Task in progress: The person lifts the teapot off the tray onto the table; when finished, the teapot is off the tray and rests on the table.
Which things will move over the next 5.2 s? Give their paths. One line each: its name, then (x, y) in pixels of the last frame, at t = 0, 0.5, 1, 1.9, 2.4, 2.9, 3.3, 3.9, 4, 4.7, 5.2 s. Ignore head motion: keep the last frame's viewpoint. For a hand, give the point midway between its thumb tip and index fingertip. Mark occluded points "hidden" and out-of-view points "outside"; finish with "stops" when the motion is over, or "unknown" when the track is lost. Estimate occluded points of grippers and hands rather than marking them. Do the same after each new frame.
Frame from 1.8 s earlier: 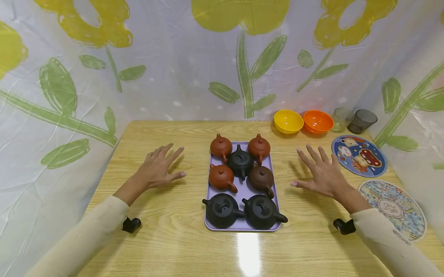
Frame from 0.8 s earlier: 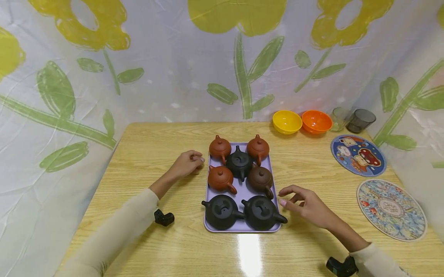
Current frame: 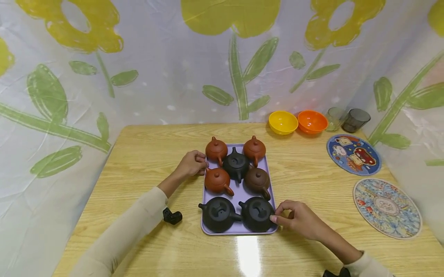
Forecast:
black clay teapot: (257, 214) (257, 214) (257, 214) (262, 214) (270, 200) (275, 175) (281, 157) (282, 147) stops
right hand: (267, 218) (267, 217) (266, 219) (273, 215) (282, 198) (288, 173) (291, 156) (290, 148) (288, 147) (286, 145) (289, 139)

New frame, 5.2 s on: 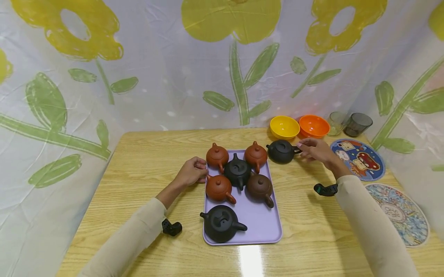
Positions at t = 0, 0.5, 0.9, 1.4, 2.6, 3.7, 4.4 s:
dark brown clay teapot: (259, 187) (259, 187) (259, 187) (259, 187) (259, 187) (264, 187) (278, 176)
right hand: (291, 143) (297, 147) (284, 168) (266, 194) (260, 199) (270, 196) (286, 181)

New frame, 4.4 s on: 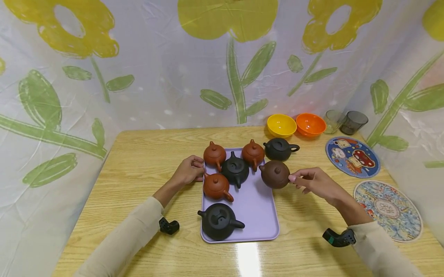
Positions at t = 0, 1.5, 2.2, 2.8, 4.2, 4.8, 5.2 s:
dark brown clay teapot: (275, 174) (283, 169) stops
right hand: (283, 179) (291, 169) (294, 164) (290, 166) (231, 218) (229, 225) (229, 225)

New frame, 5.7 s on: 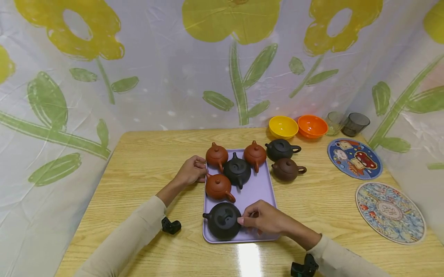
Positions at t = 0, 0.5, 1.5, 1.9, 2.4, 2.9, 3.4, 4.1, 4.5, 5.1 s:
black clay teapot: (224, 220) (236, 217) (267, 208) (278, 203) (290, 197) stops
right hand: (236, 223) (249, 218) (281, 205) (291, 201) (303, 196) (305, 195) (305, 195) (310, 181) (302, 178) (270, 189)

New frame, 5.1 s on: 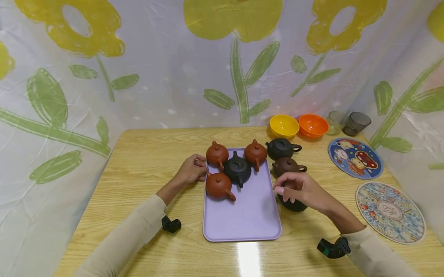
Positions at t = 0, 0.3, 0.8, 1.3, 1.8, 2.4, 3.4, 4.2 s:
red clay teapot: (219, 185) (219, 185) (219, 185) (219, 185) (219, 187) (220, 196) (246, 214) (285, 230)
right hand: (271, 188) (254, 191) (233, 195) (224, 197) (222, 202) (226, 205) (259, 220) (304, 232)

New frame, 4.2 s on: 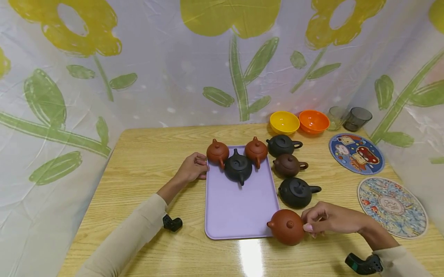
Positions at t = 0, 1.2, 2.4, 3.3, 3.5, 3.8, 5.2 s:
red clay teapot: (287, 227) (300, 223) stops
right hand: (306, 229) (312, 220) (284, 180) (241, 175) (239, 177) stops

